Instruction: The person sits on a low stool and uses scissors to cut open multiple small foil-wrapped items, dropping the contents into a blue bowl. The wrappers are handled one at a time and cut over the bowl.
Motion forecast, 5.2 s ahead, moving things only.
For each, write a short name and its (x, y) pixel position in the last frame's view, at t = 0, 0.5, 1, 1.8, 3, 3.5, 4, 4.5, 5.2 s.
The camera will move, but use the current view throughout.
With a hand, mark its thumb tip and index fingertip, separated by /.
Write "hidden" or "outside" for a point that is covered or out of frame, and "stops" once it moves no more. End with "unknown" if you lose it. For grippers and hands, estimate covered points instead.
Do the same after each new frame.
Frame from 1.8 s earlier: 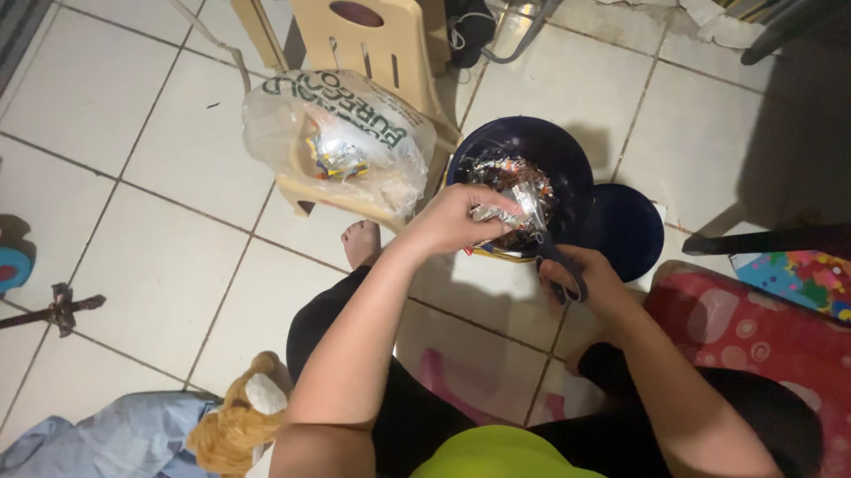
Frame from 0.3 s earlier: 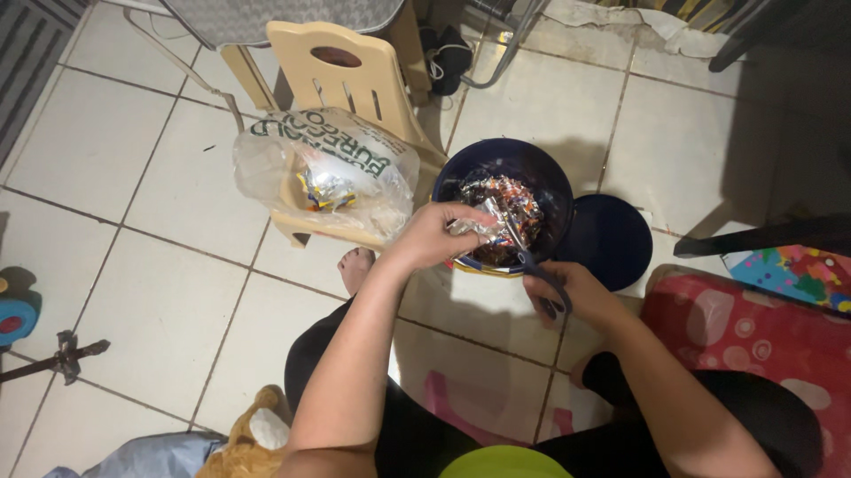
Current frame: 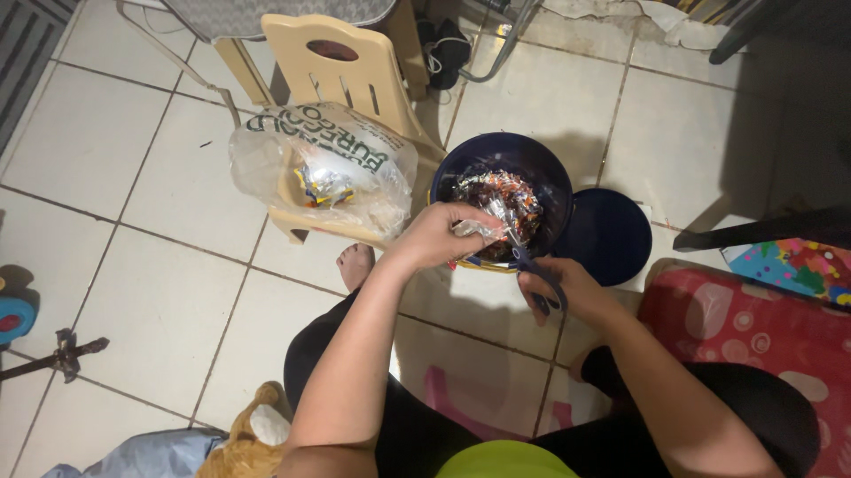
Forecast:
dark blue-handled scissors: (527, 259) (528, 257) (523, 262) (528, 264) (553, 228) (531, 254) stops
silver foil wrapper: (483, 224) (479, 219) (481, 226) (480, 226) (507, 243) (473, 198) (491, 207) (483, 208) (491, 217)
left hand: (487, 242)/(495, 227) (482, 236)/(489, 220) (484, 242)/(495, 228) (478, 237)/(490, 226) (517, 238)/(511, 205) (469, 187)/(464, 185) (482, 193)/(478, 189) (480, 194)/(474, 190) (491, 204)/(487, 199)
right hand: (518, 278)/(529, 298) (521, 277)/(534, 293) (518, 282)/(530, 298) (520, 280)/(530, 297) (533, 245)/(535, 245) (530, 273)/(517, 287) (517, 273)/(517, 288) (518, 272)/(520, 291) (524, 267)/(525, 289)

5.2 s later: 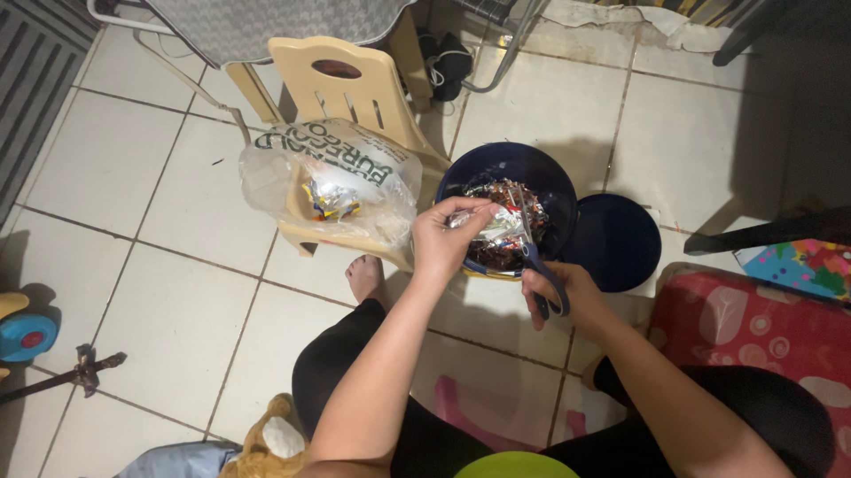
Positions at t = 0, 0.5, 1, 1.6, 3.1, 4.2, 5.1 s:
dark blue-handled scissors: (533, 255) (532, 259) (530, 259) (530, 258) (536, 250) (521, 267) (527, 257)
silver foil wrapper: (492, 223) (489, 220) (490, 224) (484, 218) (486, 221) (485, 205) (490, 208)
left hand: (491, 210)/(487, 205) (484, 207)/(479, 199) (487, 209)/(482, 201) (482, 203)/(477, 197) (483, 208)/(480, 202) (485, 209)/(478, 189) (485, 210)/(478, 194)

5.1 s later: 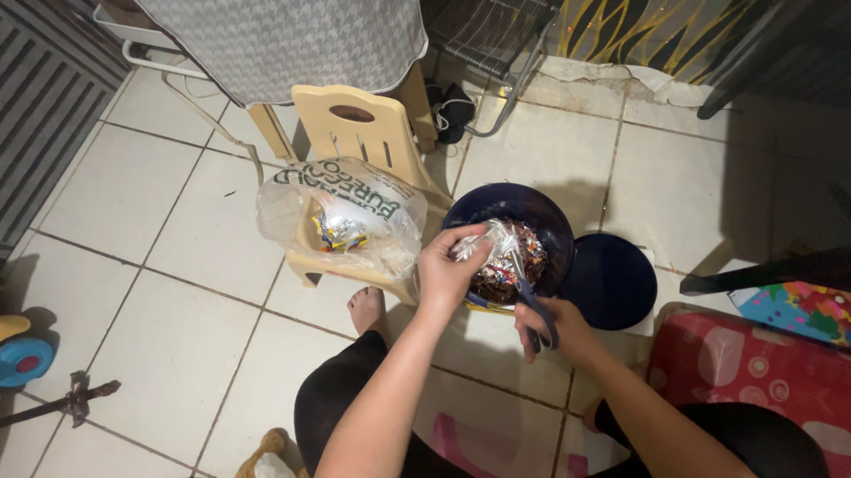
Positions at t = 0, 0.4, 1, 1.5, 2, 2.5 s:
silver foil wrapper: (491, 243) (483, 248) (485, 261) (485, 265) (478, 252) (497, 251)
left hand: (486, 245)/(479, 230) (493, 249)/(487, 233) (486, 270)/(489, 248) (487, 273)/(490, 252) (481, 262)/(480, 240) (503, 255)/(496, 235)
right hand: (519, 306)/(522, 327) (521, 304)/(531, 329) (526, 316)/(537, 334) (529, 318)/(540, 334) (534, 311)/(538, 333) (528, 298)/(527, 327)

